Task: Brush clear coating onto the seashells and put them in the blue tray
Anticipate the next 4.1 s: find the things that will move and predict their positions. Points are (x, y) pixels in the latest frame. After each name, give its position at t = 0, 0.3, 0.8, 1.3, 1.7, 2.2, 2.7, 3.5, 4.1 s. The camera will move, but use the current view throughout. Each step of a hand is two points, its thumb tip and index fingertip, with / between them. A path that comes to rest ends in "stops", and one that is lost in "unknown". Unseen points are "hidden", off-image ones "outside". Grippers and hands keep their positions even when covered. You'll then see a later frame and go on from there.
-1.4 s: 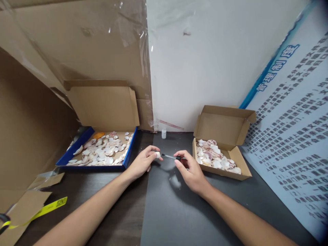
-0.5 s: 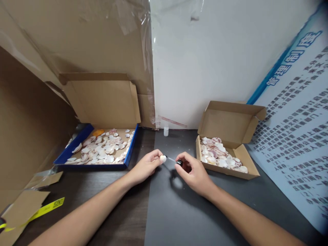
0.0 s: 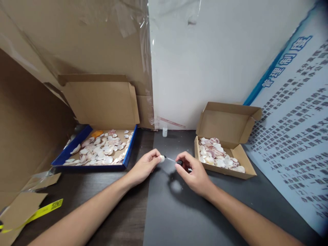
small white seashell: (162, 159) (163, 157) (163, 156) (163, 157) (163, 159) (164, 157) (163, 158) (164, 147) (164, 148)
black cap with applicator brush: (176, 161) (176, 162) (177, 161) (177, 160) (175, 163) (175, 162) (177, 159) (171, 152) (173, 156)
left hand: (164, 156)/(159, 161) (164, 155)/(159, 161) (165, 156)/(159, 161) (165, 158)/(160, 160) (165, 158)/(161, 161) (166, 159)/(161, 161) (165, 158)/(160, 162) (164, 149)/(160, 151) (164, 149)/(159, 151)
right hand: (176, 166)/(176, 164) (175, 166)/(177, 164) (176, 165)/(177, 164) (176, 164)/(176, 163) (174, 168)/(173, 165) (176, 167)/(173, 165) (177, 163)/(175, 164) (171, 158)/(169, 155) (175, 157)/(173, 156)

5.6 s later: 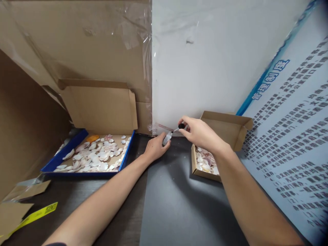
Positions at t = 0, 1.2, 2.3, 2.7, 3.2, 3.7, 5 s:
black cap with applicator brush: (180, 127) (178, 130) (179, 134) (181, 133) (182, 133) (181, 132) (179, 130)
small clear coating bottle: (167, 139) (170, 143) (171, 143) stops
left hand: (169, 142)/(167, 141) (173, 146)/(169, 147) (175, 146)/(171, 146) (173, 146)/(172, 148) (177, 149)/(172, 147) (174, 146)/(173, 148) (176, 148)/(168, 149)
right hand: (182, 130)/(179, 127) (179, 132)/(176, 130) (181, 136)/(176, 134) (182, 135)/(178, 134) (184, 134)/(180, 135) (183, 134)/(179, 134) (181, 133)/(176, 130)

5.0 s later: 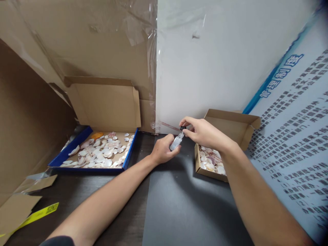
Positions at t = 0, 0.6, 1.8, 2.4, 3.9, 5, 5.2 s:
right hand: (185, 131)/(180, 128) (181, 130)/(184, 135) (188, 133)/(181, 131) (186, 132)/(182, 132) (184, 131)/(178, 128) (180, 129)/(180, 130) (185, 124)/(185, 125)

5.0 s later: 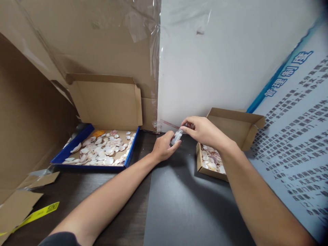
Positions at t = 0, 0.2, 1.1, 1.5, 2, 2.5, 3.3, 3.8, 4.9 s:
black cap with applicator brush: (186, 127) (189, 124) (194, 123) (185, 154) (184, 158) stops
small clear coating bottle: (176, 138) (177, 135) (169, 136) stops
left hand: (180, 141)/(174, 142) (179, 141)/(175, 141) (163, 143)/(164, 141) (173, 157)/(170, 154) (170, 156)/(170, 156) (174, 160)/(172, 157) (172, 162)/(171, 161) (170, 164)/(171, 164) (174, 163)/(173, 163)
right hand: (182, 127)/(182, 129) (188, 122)/(187, 123) (193, 125)/(192, 123) (185, 158)/(183, 154) (185, 161)/(181, 158) stops

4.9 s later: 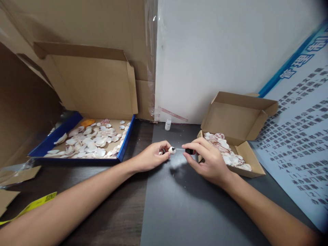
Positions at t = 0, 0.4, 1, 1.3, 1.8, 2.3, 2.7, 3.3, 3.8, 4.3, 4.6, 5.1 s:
left hand: (173, 154)/(172, 155) (175, 153)/(170, 155) (175, 153)/(170, 155) (176, 153)/(169, 155) (175, 153)/(169, 155) (175, 151)/(169, 154) (175, 150)/(169, 153) (173, 149)/(168, 151) (174, 148)/(168, 152) (173, 147)/(167, 151) stops
right hand: (186, 153)/(182, 148) (186, 153)/(183, 149) (186, 153)/(183, 151) (186, 153)/(183, 150) (186, 152)/(183, 149) (186, 152)/(188, 149) (185, 155)/(187, 153) (185, 155)/(188, 153) (186, 153)/(189, 151) (184, 154)/(187, 153) stops

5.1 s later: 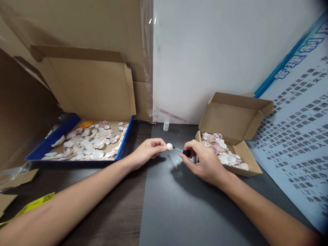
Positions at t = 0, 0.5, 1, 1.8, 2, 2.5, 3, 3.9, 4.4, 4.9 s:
right hand: (182, 155)/(185, 153) (182, 156)/(185, 154) (181, 157)/(185, 155) (183, 154)/(185, 153) (183, 155)/(181, 153) (183, 155)/(178, 150) (183, 155)/(179, 151) (184, 156)/(178, 152) (185, 154)/(179, 150) (185, 153)/(180, 148)

